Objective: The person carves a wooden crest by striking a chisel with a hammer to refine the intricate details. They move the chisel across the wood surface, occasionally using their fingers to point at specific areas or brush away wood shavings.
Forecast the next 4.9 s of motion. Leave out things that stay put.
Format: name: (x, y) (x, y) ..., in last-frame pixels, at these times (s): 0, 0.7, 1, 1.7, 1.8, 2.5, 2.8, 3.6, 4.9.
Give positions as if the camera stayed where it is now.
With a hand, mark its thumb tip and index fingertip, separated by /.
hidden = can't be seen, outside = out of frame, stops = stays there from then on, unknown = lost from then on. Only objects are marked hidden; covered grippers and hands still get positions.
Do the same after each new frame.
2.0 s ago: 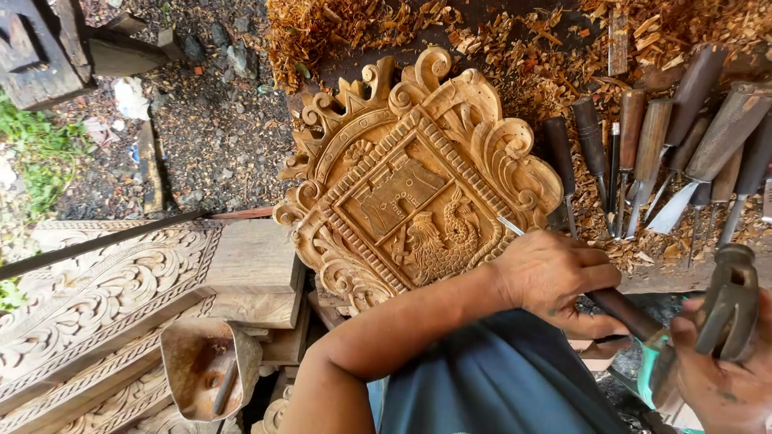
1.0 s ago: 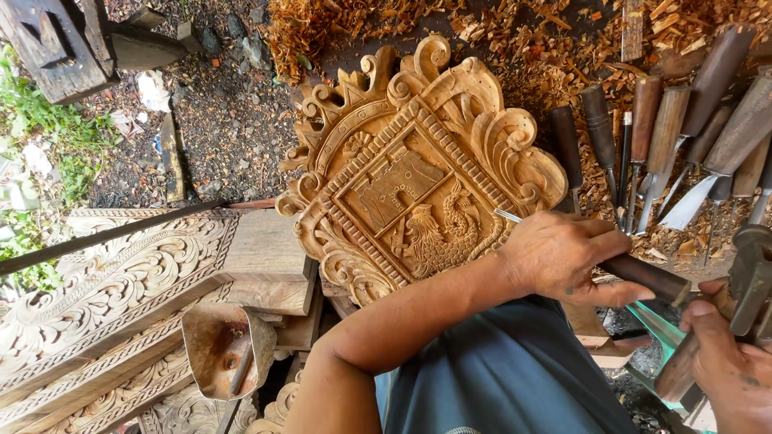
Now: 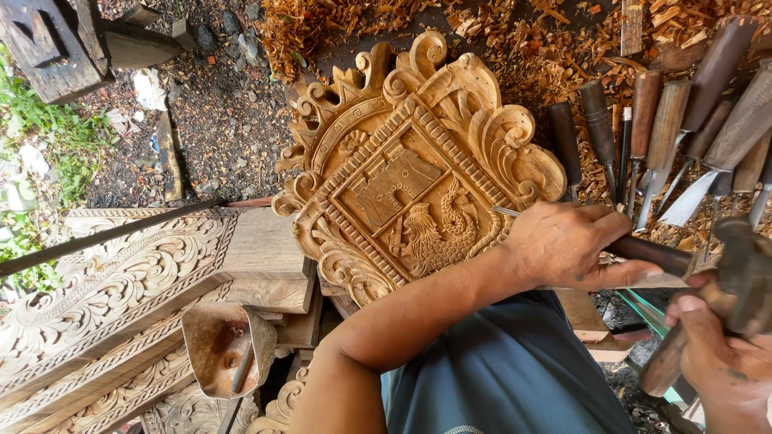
narrow chisel with dark wooden handle: (618, 246) (626, 196) (630, 187) (604, 191) (600, 193) (543, 244) (523, 263) (556, 328) (621, 333)
claw hammer with wooden handle: (729, 301) (741, 233) (765, 222) outside outside (748, 318) (726, 375) (691, 344) (727, 321)
left hand: (646, 281)/(614, 234) (658, 216)/(624, 188) (663, 213)/(623, 177) (639, 216)/(600, 174) (636, 216)/(596, 176) (564, 270)/(554, 226) (532, 301)/(536, 246) (563, 362)/(569, 319) (638, 376)/(629, 323)
right hand: (688, 299)/(686, 303) (718, 233)/(716, 232) (731, 228)/(728, 222) outside outside (743, 317)/outside (722, 339)/(758, 332) (682, 340)/(729, 322) (696, 322)/(724, 281)

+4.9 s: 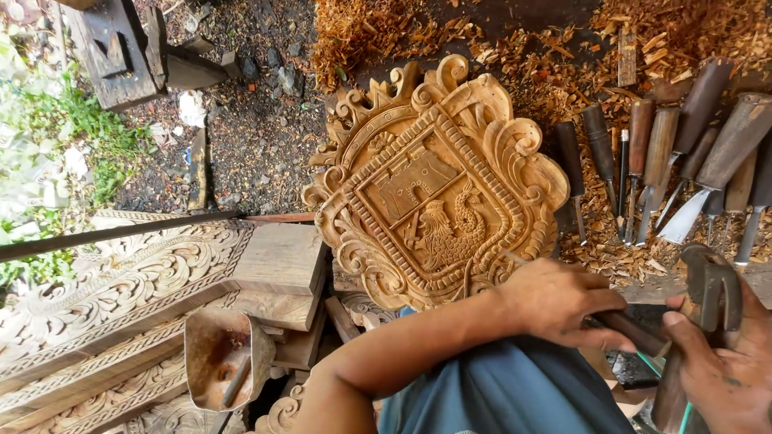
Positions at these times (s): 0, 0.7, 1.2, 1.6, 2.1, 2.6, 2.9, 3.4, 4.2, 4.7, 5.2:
narrow chisel with dark wooden handle: (606, 316) (600, 254) (610, 219) (614, 197) (606, 175) (584, 163) (556, 161) (522, 213) (561, 269) (599, 277) (591, 243)
claw hammer with wooden handle: (703, 316) (697, 293) (697, 271) (703, 238) (734, 219) (760, 238) (765, 232) (717, 308) (710, 350) (725, 308) (705, 298)
left hand: (621, 353)/(614, 310) (618, 287)/(600, 250) (630, 243)/(615, 210) (633, 213)/(613, 183) (629, 195)/(608, 157) (611, 179)/(582, 144) (583, 175)/(554, 146) (537, 234)/(535, 197) (568, 297)/(576, 260) (602, 305)/(607, 270) (605, 270)/(593, 234)
right hand: (676, 317)/(699, 280) (671, 293)/(685, 276) (670, 271)/(678, 252) (671, 240)/(677, 235) (713, 225)/(711, 215) (721, 226)/(725, 219) (730, 258)/(740, 251) (710, 325)/(724, 321) (686, 338)/(702, 336) (698, 310)/(703, 312) (672, 307)/(683, 297)

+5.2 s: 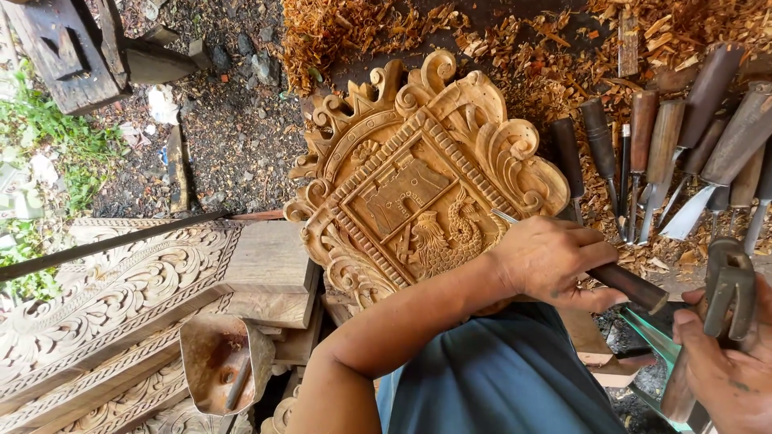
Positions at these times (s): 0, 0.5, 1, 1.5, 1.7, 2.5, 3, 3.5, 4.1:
narrow chisel with dark wooden handle: (601, 270) (610, 239) (611, 211) (610, 167) (604, 161) (557, 204) (532, 241) (556, 295) (591, 259)
claw hammer with wooden handle: (719, 311) (701, 290) (712, 257) (738, 191) (740, 176) (755, 282) (718, 362) (716, 331) (698, 299)
left hand: (618, 302)/(602, 259) (636, 268)/(610, 230) (633, 230)/(610, 200) (628, 185)/(603, 152) (624, 178)/(594, 145) (578, 222)/(564, 182) (539, 262)/(541, 219) (557, 321)/(571, 282) (601, 284)/(593, 247)
right hand: (685, 321)/(695, 309) (674, 302)/(695, 275) (694, 266)/(694, 259) (709, 215)/(710, 214) (717, 205)/(721, 203) (721, 283)/(743, 273) (695, 328)/(729, 317) (674, 330)/(716, 313) (666, 310)/(697, 292)

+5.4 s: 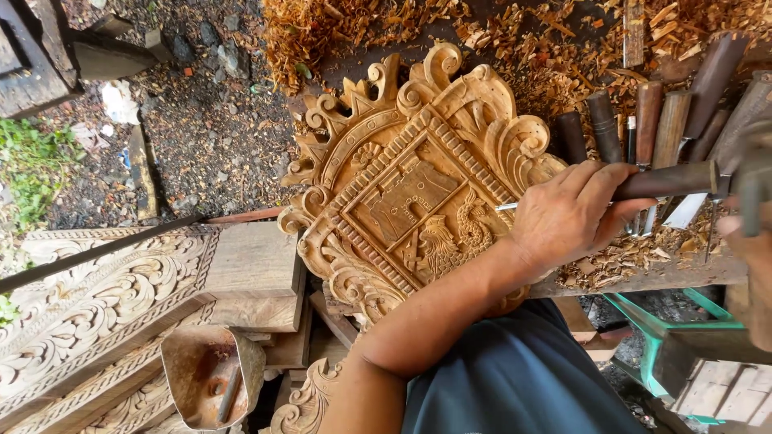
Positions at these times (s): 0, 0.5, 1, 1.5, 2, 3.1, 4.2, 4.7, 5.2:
narrow chisel with dark wooden handle: (627, 186) (582, 226) (537, 271) (534, 331) (519, 290) (646, 377) (604, 335) (604, 331) (598, 339)
claw hammer with wooden handle: (753, 199) (741, 298) (691, 367) (671, 357) (617, 307) outside (618, 386) (631, 391) (629, 355)
left hand: (648, 208)/(625, 167) (605, 247)/(595, 201) (547, 301)/(550, 253) (538, 359)/(542, 319) (519, 308)/(493, 282) (658, 402)/(656, 356) (617, 369)/(592, 328) (627, 368)/(599, 329) (620, 365)/(590, 314)
right hand: (718, 233)/(721, 227) (714, 286)/(728, 274) (670, 316)/(696, 299) (684, 346)/(702, 319) (612, 339)/(641, 292) (726, 359)/outside (596, 402)/(602, 380) (653, 393)/(616, 370) (618, 366)/(632, 350)

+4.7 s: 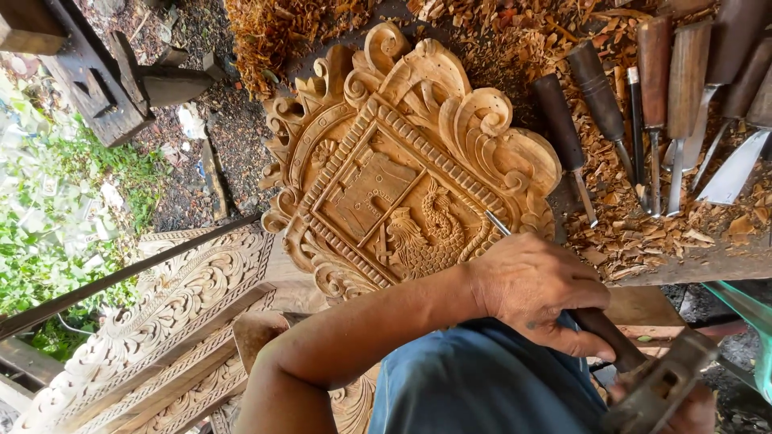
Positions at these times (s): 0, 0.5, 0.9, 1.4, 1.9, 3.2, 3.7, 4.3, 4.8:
narrow chisel with dark wooden handle: (583, 313) (585, 323) (554, 323) (597, 259) (604, 205) (589, 147) (513, 180) (477, 205) (453, 247)
claw hammer with wooden handle: (661, 386) (657, 345) (690, 308) outside outside outside outside (751, 222) (675, 314)
left hand: (602, 355)/(580, 311) (605, 353)/(581, 295) (581, 368)/(557, 310) (619, 301)/(595, 249) (636, 247)/(606, 195) (623, 170)/(587, 126) (551, 211)/(510, 157) (512, 233)/(480, 181) (460, 284)/(466, 228)
right hand: (687, 390)/(645, 361) (642, 356)/(662, 339) (650, 315)/(684, 298) (733, 294)/(765, 248) (768, 258)/(763, 246) outside outside (731, 265)/(748, 242) (682, 337)/(666, 291)

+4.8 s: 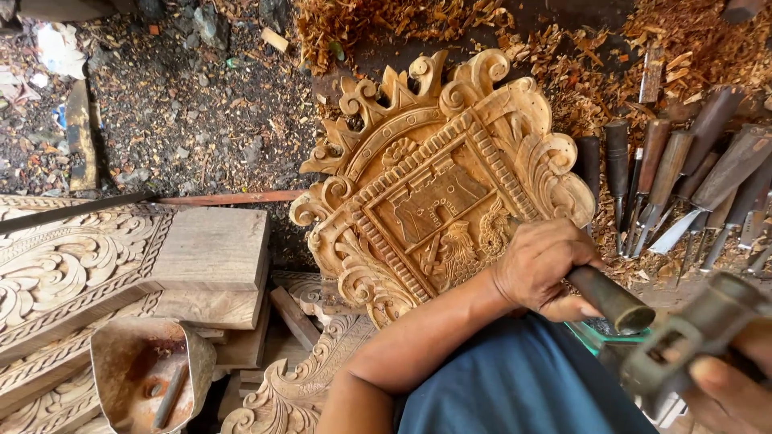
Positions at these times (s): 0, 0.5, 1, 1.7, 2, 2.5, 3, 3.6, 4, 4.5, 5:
narrow chisel with dark wooden handle: (584, 278) (636, 302) (644, 284) (655, 264) (659, 245) (663, 213) (642, 197) (623, 218) (636, 293) (635, 278) (643, 260)
claw hammer with wooden handle: (695, 344) (699, 327) (671, 314) (741, 312) (718, 287) (734, 247) (731, 209) (764, 239) (742, 283) (732, 297) (744, 296)
left hand: (602, 314)/(593, 263) (651, 339)/(643, 292) (665, 320)/(642, 272) (682, 298)/(643, 256) (691, 277)/(648, 241) (695, 236)/(660, 202) (677, 220)/(640, 181) (653, 241)/(625, 201) (657, 327)/(642, 277) (653, 310)/(633, 266) (668, 294)/(642, 249)
right hand: (712, 362)/(677, 325) (722, 324)/(683, 326) (699, 310)/(660, 314) (698, 315)/(713, 313) (700, 294)/(708, 295) (706, 260)/(714, 261) (721, 229)/(726, 229) (723, 248)/(735, 239) (700, 294)/(718, 278) (703, 308)/(756, 277) (710, 303)/(711, 303)

